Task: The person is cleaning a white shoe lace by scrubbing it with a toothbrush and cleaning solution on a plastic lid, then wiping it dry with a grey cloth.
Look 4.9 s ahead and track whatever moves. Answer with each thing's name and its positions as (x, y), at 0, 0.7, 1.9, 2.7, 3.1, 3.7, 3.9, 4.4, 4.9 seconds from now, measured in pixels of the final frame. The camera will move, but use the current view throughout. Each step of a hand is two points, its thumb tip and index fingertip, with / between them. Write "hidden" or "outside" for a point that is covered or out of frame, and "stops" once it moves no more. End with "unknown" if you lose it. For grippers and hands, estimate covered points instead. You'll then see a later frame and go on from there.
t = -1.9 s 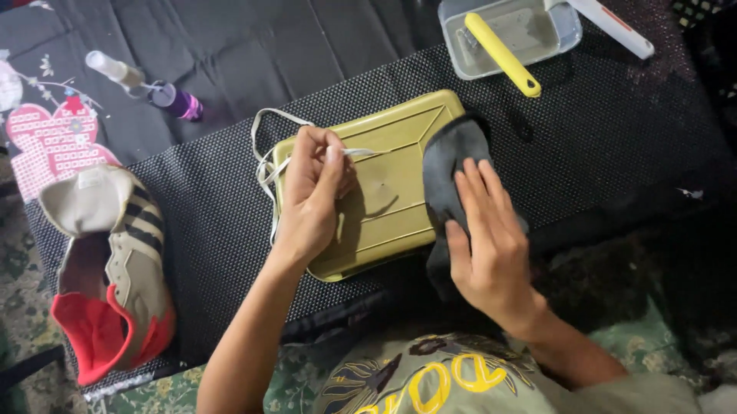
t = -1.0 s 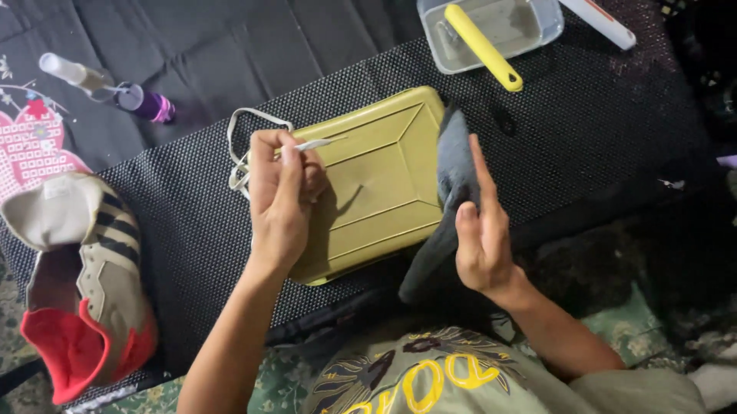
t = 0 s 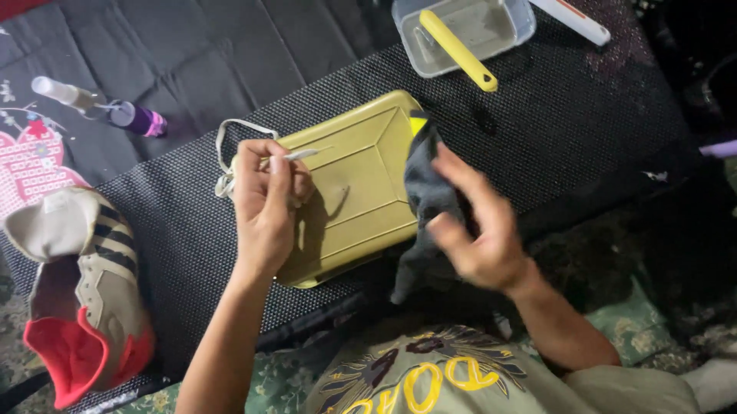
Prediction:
white shoelace: (227, 178) (198, 83) (231, 148) (116, 88) (144, 108) (181, 199) (184, 196) (202, 177) (190, 90)
grey and yellow cloth: (428, 205) (350, 133) (300, 138) (315, 128) (317, 177) (322, 131) (319, 138) (339, 112) (388, 87)
left hand: (275, 158)/(286, 152) (182, 100)/(201, 115) (253, 121)/(254, 134) (96, 110)/(118, 113) (114, 126)/(131, 128) (281, 130)/(274, 129) (284, 137)/(280, 146) (329, 159)/(332, 171) (186, 129)/(226, 144)
right hand: (441, 210)/(442, 164) (409, 27)/(418, 23) (347, 69)/(367, 69) (451, 30)/(433, 71) (321, 167)/(322, 136) (315, 140)/(317, 131) (305, 137)/(309, 128) (319, 105)/(330, 108) (354, 119)/(363, 122)

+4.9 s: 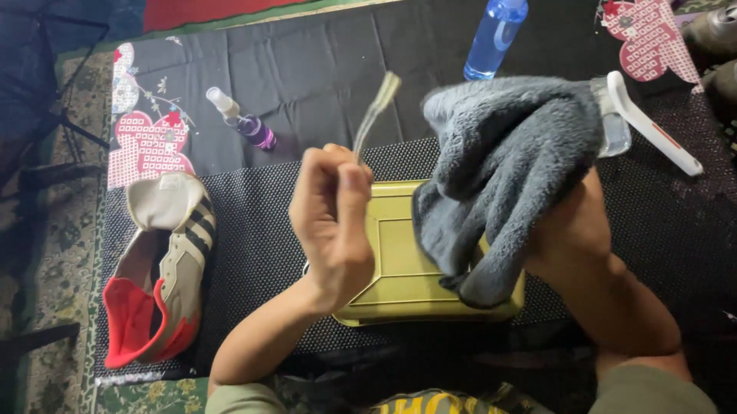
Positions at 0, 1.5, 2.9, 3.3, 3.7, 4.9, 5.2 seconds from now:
white shoelace: (362, 140) (314, 211) (326, 214) (321, 214) (362, 206) (349, 239) (304, 164)
grey and yellow cloth: (507, 173) (440, 214) (481, 183) (476, 181) (451, 207) (418, 236) (411, 236)
left hand: (349, 168)/(369, 185) (414, 194)/(413, 208) (464, 241)/(446, 253) (431, 209)/(412, 228) (393, 203)/(393, 186) (396, 198)/(394, 193) (390, 184)/(387, 196)
right hand: (469, 190)/(473, 194) (434, 208)/(423, 174) (491, 178)/(486, 169) (481, 158)/(478, 178) (452, 182)/(450, 167) (422, 209)/(420, 203) (415, 210)/(403, 186)

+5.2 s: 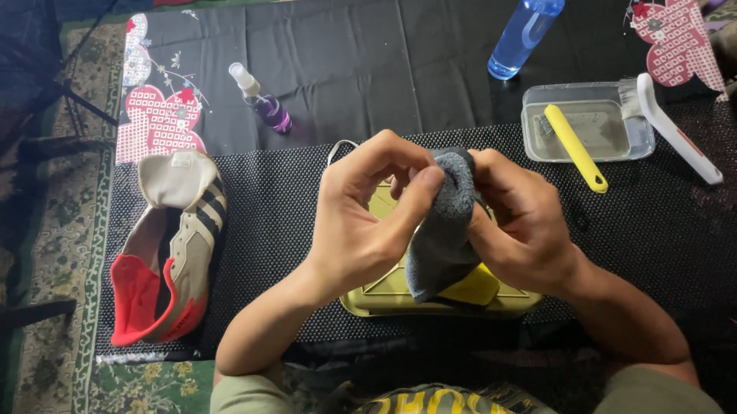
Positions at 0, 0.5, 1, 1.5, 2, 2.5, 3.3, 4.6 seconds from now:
white shoelace: (343, 146) (413, 231) (335, 169) (334, 182) (400, 232) (465, 193) (400, 258) (444, 247)
grey and yellow cloth: (447, 228) (440, 239) (446, 237) (465, 232) (438, 241) (460, 265) (494, 240) (494, 228)
left hand: (437, 171)/(432, 183) (415, 160)/(413, 177) (447, 168)/(431, 187) (482, 112)/(457, 144) (457, 65)/(427, 105) (452, 7)/(430, 49) (417, 97)/(384, 143) (480, 154)/(477, 177)
right hand: (454, 201)/(440, 176) (454, 221)/(459, 235) (452, 202)/(459, 209) (477, 162)/(445, 170) (458, 199)/(454, 229) (490, 257)/(480, 295) (515, 170)/(502, 203) (512, 152)/(496, 183)

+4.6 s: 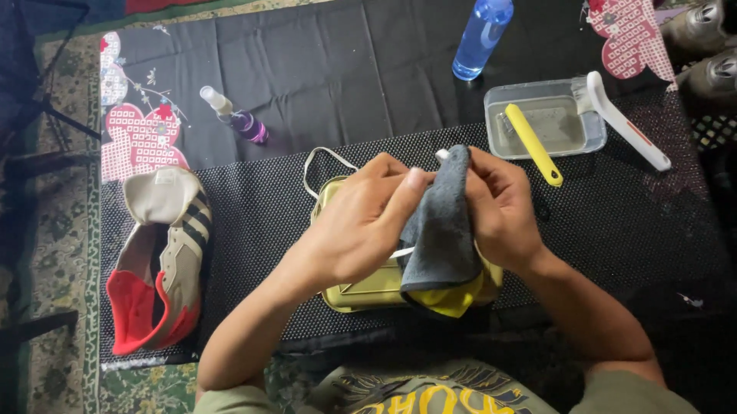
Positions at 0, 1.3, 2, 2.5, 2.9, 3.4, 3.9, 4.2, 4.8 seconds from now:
white shoelace: (400, 253) (383, 257) (430, 175) (433, 203) (436, 195) (419, 235) (387, 180) (365, 169) (437, 170)
grey and yellow cloth: (444, 232) (433, 234) (430, 253) (438, 274) (449, 267) (450, 235) (445, 243) (430, 247) (433, 256)
left hand: (419, 174)/(428, 187) (435, 119)/(432, 158) (412, 43)/(432, 69) (378, 32)/(393, 60) (353, 48)/(358, 78) (418, 197)/(434, 167) (424, 230)/(434, 172) (416, 161)/(439, 148) (436, 124)/(449, 140)
right hand: (456, 165)/(446, 192) (443, 172)/(439, 195) (444, 218)/(452, 245) (467, 271)/(463, 290) (483, 232)/(471, 253) (469, 171)/(452, 194) (458, 188)/(448, 208) (440, 194)/(433, 212) (455, 204)/(439, 224)

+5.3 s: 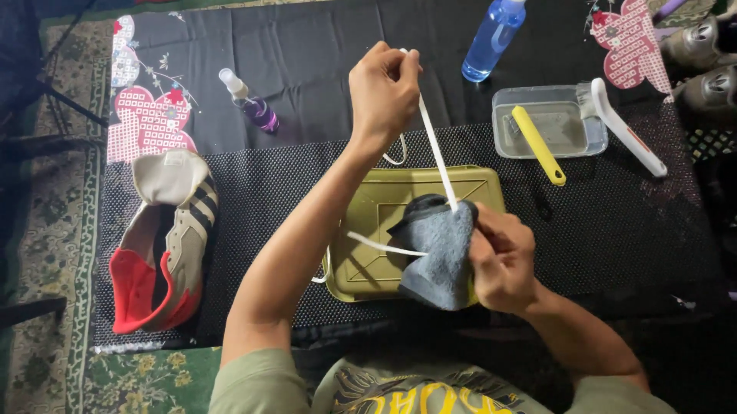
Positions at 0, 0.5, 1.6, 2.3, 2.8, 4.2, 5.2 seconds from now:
white shoelace: (438, 155) (436, 146) (379, 133) (375, 127) (379, 114) (379, 113) (379, 120)
grey and yellow cloth: (440, 253) (457, 265) (466, 221) (451, 232) (439, 247) (466, 223) (449, 238)
left hand: (412, 52)/(414, 89) (392, 44)/(385, 76) (430, 196)/(449, 171) (465, 148)/(472, 147) (440, 114)/(445, 136) (409, 144)/(413, 162) (448, 139)/(449, 154)
right hand: (465, 232)/(465, 256) (497, 259)/(471, 232) (488, 160)/(473, 177) (466, 178)/(450, 194) (461, 212)/(448, 233) (492, 165)/(475, 179) (460, 179)/(443, 199)

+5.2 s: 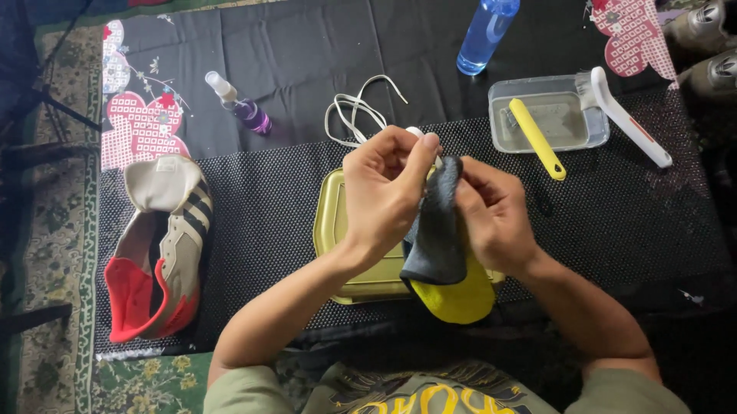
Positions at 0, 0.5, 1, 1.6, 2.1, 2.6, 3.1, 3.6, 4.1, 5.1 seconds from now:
white shoelace: (366, 118) (358, 112) (425, 133) (366, 117) (357, 112) (382, 130) (385, 107) (380, 126) (379, 128) (377, 133)
grey and yellow cloth: (442, 239) (438, 244) (438, 253) (473, 221) (473, 217) (514, 217) (527, 192) (482, 224) (562, 209) (455, 220)
left hand: (438, 136)/(439, 152) (430, 112)/(430, 131) (412, 77)/(399, 108) (443, 158)/(454, 117) (452, 142)/(453, 141) (365, 90)/(364, 106) (380, 112)/(396, 125) (448, 187)/(454, 192) (404, 179)/(417, 189) (458, 215)/(461, 225)
right hand: (452, 177)/(435, 199) (458, 192)/(444, 216) (460, 217)/(463, 242) (500, 153)/(480, 161) (490, 145)/(477, 167) (560, 180)/(542, 182) (534, 181)/(521, 182) (512, 182)/(507, 181) (499, 188)/(494, 188) (476, 226)/(475, 219)

